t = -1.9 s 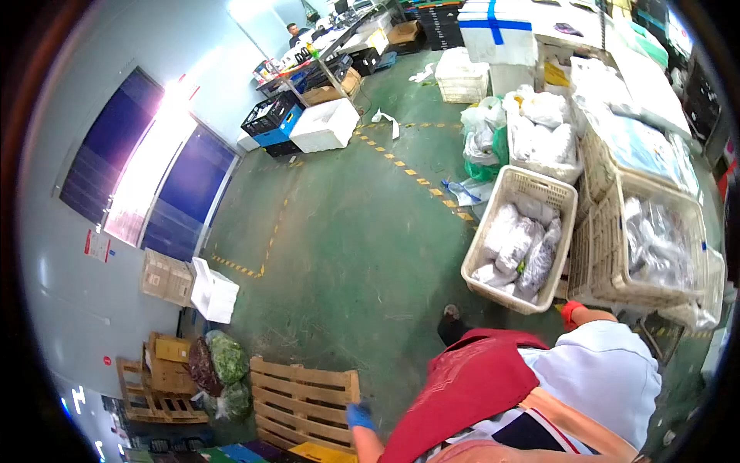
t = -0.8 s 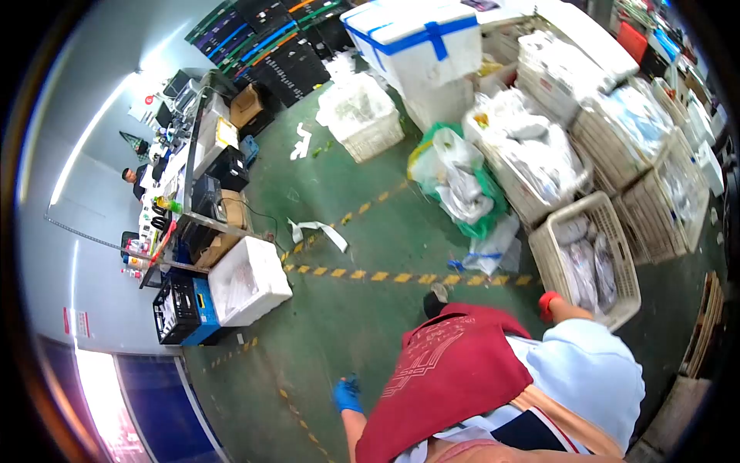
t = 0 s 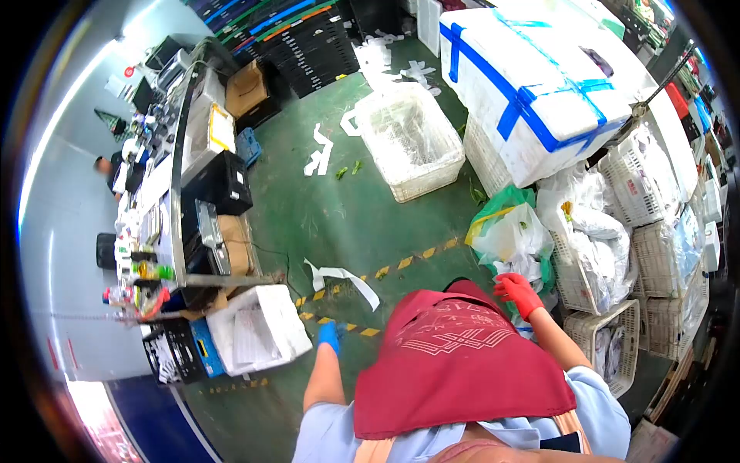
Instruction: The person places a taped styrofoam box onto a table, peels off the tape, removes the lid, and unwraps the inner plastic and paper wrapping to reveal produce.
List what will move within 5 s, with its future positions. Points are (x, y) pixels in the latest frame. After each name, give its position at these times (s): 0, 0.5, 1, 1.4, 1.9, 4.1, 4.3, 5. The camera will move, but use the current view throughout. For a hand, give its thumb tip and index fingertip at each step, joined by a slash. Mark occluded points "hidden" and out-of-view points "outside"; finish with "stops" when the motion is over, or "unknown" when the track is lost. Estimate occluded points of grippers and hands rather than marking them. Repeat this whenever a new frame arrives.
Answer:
left hand: (333, 322)/(339, 323) (397, 155)/(402, 160) (446, 80)/(451, 81) (450, 66)/(455, 70) outside (277, 66)/(278, 69) (300, 54)/(303, 57) (392, 21)/(392, 24)
right hand: (504, 278)/(497, 279) (521, 84)/(525, 64) (527, 100)/(527, 81) (532, 89)/(530, 71) (529, 91)/(531, 71) (356, 53)/(356, 58) (363, 42)/(362, 47) (377, 69)/(374, 70)

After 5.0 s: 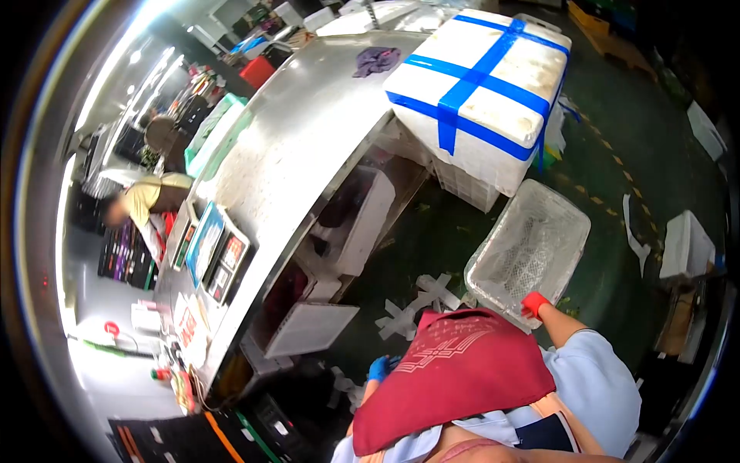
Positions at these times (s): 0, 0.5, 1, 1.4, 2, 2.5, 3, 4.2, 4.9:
left hand: (384, 355)/(389, 353) (423, 206)/(427, 208) (453, 159)/(455, 156) (457, 160)/(456, 157) (451, 155)/(449, 155) stops
right hand: (521, 302)/(520, 307) (516, 270)/(514, 275) (500, 286)/(495, 291) (486, 267)/(483, 271) (541, 243)/(541, 247) (550, 226)/(551, 235) stops

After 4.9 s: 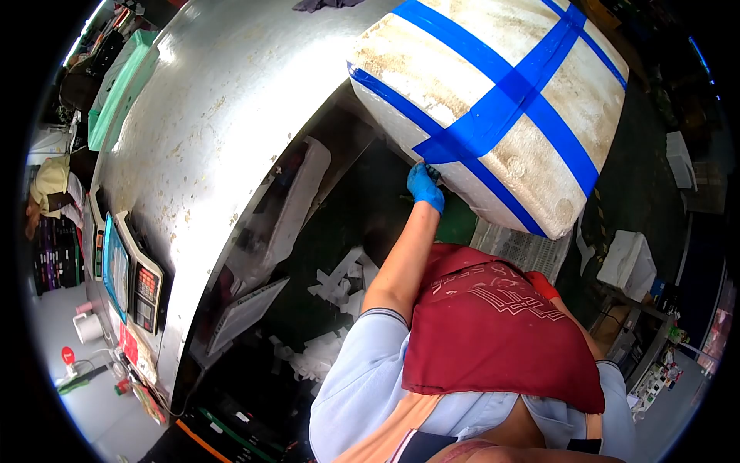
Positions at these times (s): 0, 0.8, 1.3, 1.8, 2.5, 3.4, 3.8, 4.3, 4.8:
blue packing tape: (513, 90) (513, 90) (513, 89) (522, 92) (600, 60) (522, 69) (554, 62) (587, 92) (624, 133)
left hand: (421, 163)/(423, 161) (425, 162)/(426, 161) (421, 161)/(428, 163) (362, 155)/(369, 140) (375, 222)/(389, 212) (422, 127)/(443, 126) (416, 139)/(428, 142) (445, 155)/(459, 159) (472, 158)/(495, 173)
right hand: (524, 276)/(520, 279) (520, 274)/(516, 278) (521, 276)/(517, 279) (521, 278)/(518, 281) (460, 167)/(446, 165) (455, 165)/(444, 154) (460, 174)/(449, 166) (491, 213)/(482, 203) (518, 221)/(504, 207)

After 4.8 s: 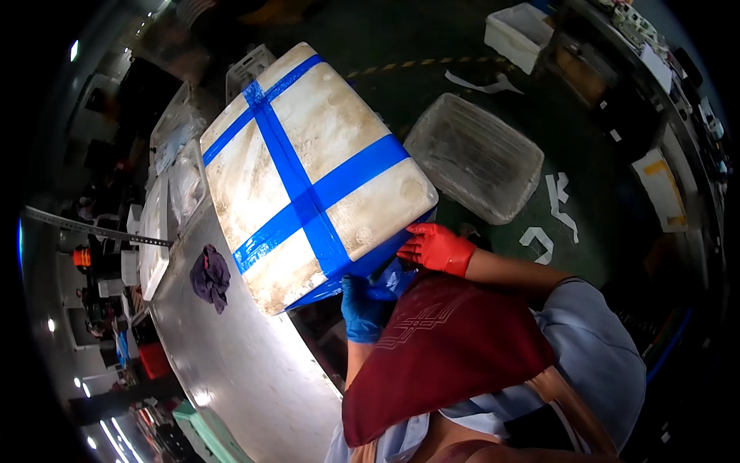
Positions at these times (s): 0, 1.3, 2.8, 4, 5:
left hand: (344, 277)/(361, 259) (389, 244)/(395, 228) (401, 240)/(405, 224) (413, 214)/(399, 212) (412, 220)/(407, 212)
right hand: (414, 228)/(403, 232) (418, 151)/(404, 136) (425, 167)/(419, 177) (426, 185)/(414, 177) (422, 184)/(411, 171)

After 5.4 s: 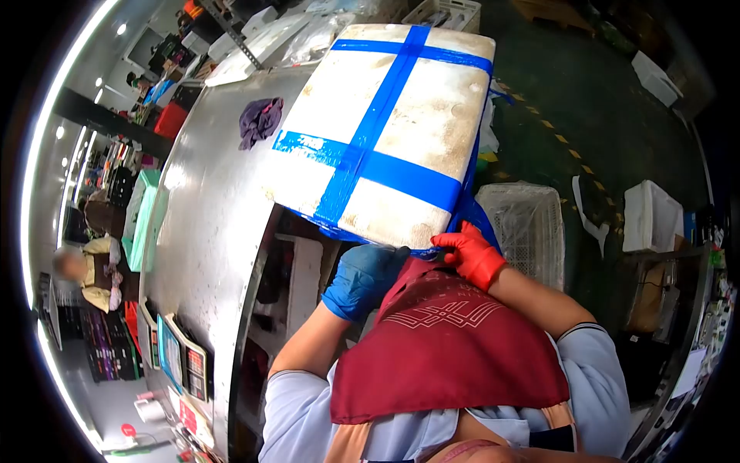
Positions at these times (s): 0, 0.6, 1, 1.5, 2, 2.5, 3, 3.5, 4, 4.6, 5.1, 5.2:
blue packing tape: (356, 161) (360, 161) (361, 153) (357, 158) (346, 160) (310, 160) (343, 155) (332, 148) (251, 161) (293, 154) (281, 103) (297, 103)
left hand: (401, 255)/(397, 258) (416, 203)/(427, 175) (380, 163)/(396, 154) (332, 201)/(331, 180) (338, 242)/(331, 232) (249, 153)/(259, 152) (321, 189)/(312, 181) (279, 160)/(276, 150) (183, 160)/(184, 146) (255, 196)/(256, 193) (240, 77)/(244, 72) (240, 74)/(246, 73)
right hand: (435, 240)/(441, 222) (447, 198)/(445, 200) (392, 118)/(389, 124) (451, 77)/(452, 83) (343, 217)/(349, 208) (308, 144)/(311, 142) (303, 133)/(299, 113) (293, 241)/(294, 235) (232, 198)/(221, 197) (300, 215)/(295, 215) (305, 207)/(302, 205) (307, 203)/(306, 201)

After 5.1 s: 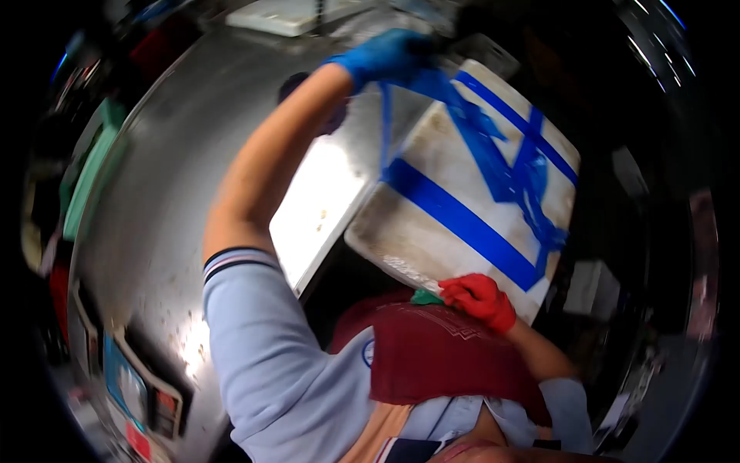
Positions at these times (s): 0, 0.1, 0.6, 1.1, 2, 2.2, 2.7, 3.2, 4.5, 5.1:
blue packing tape: (497, 174) (506, 181) (511, 176) (512, 183) (471, 150) (494, 89) (567, 72) (638, 144) (544, 189) (545, 148)
left hand: (423, 70)/(427, 66) (423, 65)/(422, 67) (437, 59)/(436, 65) (438, 189)/(441, 170) (404, 118)/(402, 123) (450, 42)/(447, 43) (560, 30)/(557, 24) unknown
right hand: (456, 295)/(445, 287) (467, 294)/(458, 287) (555, 244)/(550, 256) (597, 176)/(591, 168) (513, 275)/(523, 249) (513, 275)/(523, 248) (518, 275)/(530, 250) (521, 279)/(534, 256) (573, 237)/(572, 230) (575, 196)/(570, 193)

